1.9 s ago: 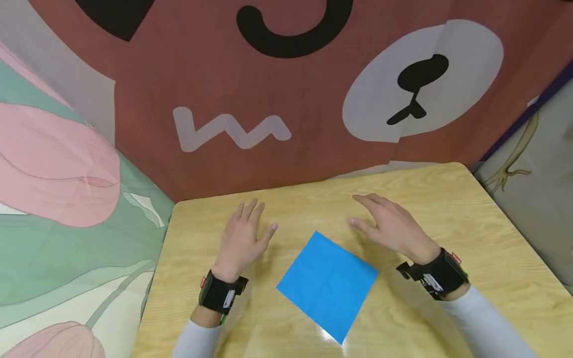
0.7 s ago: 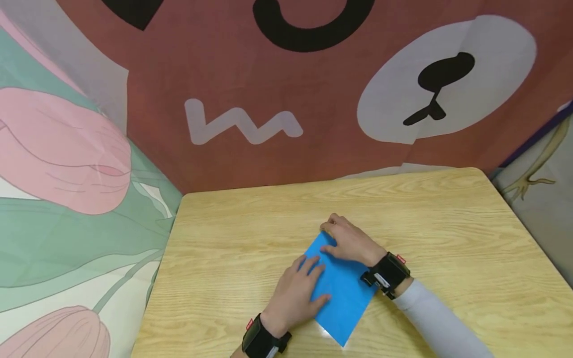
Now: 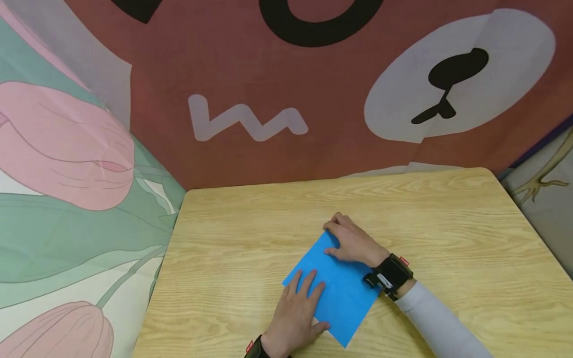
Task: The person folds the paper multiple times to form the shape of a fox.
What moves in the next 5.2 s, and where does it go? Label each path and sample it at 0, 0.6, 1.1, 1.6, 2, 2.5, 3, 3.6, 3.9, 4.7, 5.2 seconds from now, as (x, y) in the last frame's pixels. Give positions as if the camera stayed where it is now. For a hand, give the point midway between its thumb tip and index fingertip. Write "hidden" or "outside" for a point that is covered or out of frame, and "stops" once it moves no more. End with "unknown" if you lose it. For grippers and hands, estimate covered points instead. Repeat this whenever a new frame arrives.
blue origami paper: (334, 282) (334, 282) (334, 282) (334, 282) (335, 280) (335, 278) (335, 281) (335, 278) (334, 274) (334, 268) (334, 267)
left hand: (330, 306) (331, 306) (331, 305) (331, 305) (331, 304) (338, 310) (339, 307) (338, 299) (336, 293) (330, 292) (326, 295)
right hand: (327, 240) (325, 239) (327, 235) (326, 236) (330, 233) (342, 250) (348, 254) (350, 258) (351, 260) (353, 272) (355, 277)

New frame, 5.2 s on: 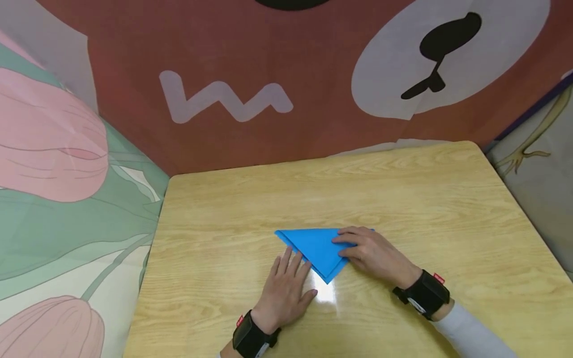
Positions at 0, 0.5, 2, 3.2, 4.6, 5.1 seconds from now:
left hand: (316, 276) (313, 275) (311, 274) (339, 294) (333, 289) (335, 256)
right hand: (344, 257) (345, 261) (346, 265) (340, 264) (332, 267) (330, 266)

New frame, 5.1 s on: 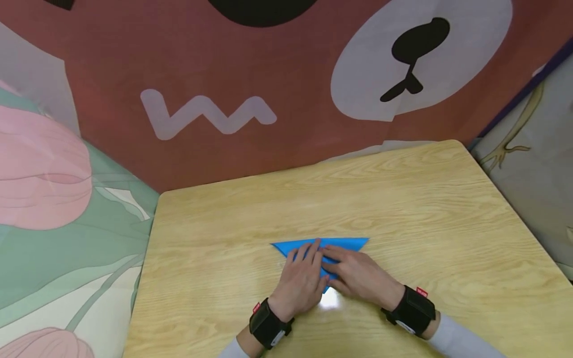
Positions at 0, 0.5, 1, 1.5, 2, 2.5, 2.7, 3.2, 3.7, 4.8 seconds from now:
left hand: (329, 263) (322, 264) (320, 262) (321, 257) (319, 256) stops

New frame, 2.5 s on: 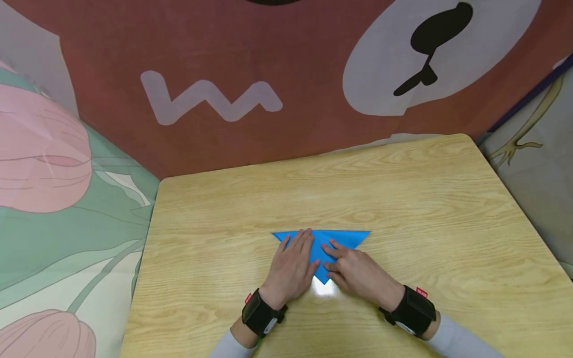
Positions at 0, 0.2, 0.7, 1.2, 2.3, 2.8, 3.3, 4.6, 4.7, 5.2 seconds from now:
right hand: (329, 270) (329, 270) (329, 270) (329, 270) (329, 270) (329, 270) (329, 270) (324, 247) stops

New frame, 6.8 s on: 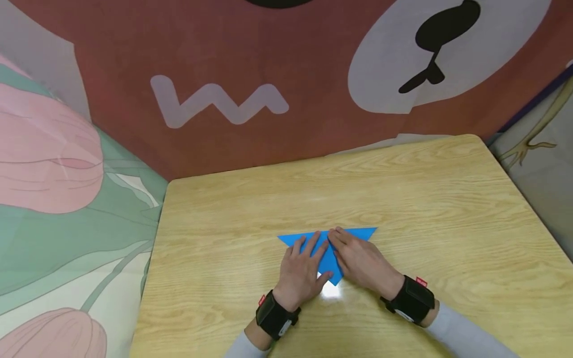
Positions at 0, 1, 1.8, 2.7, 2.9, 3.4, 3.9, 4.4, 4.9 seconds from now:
right hand: (334, 244) (345, 243) (348, 235) (358, 226) (361, 226) (363, 227) (364, 225) (369, 226) (373, 226)

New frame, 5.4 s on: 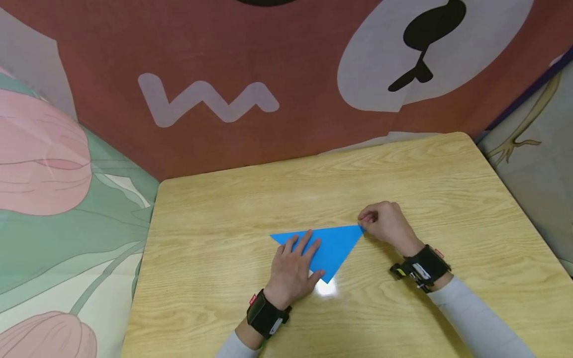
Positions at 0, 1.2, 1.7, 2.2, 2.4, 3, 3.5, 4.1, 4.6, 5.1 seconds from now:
right hand: (363, 223) (371, 223) (373, 222) (387, 218) (390, 218) (332, 269) (333, 270) (323, 279) (324, 271) (324, 274)

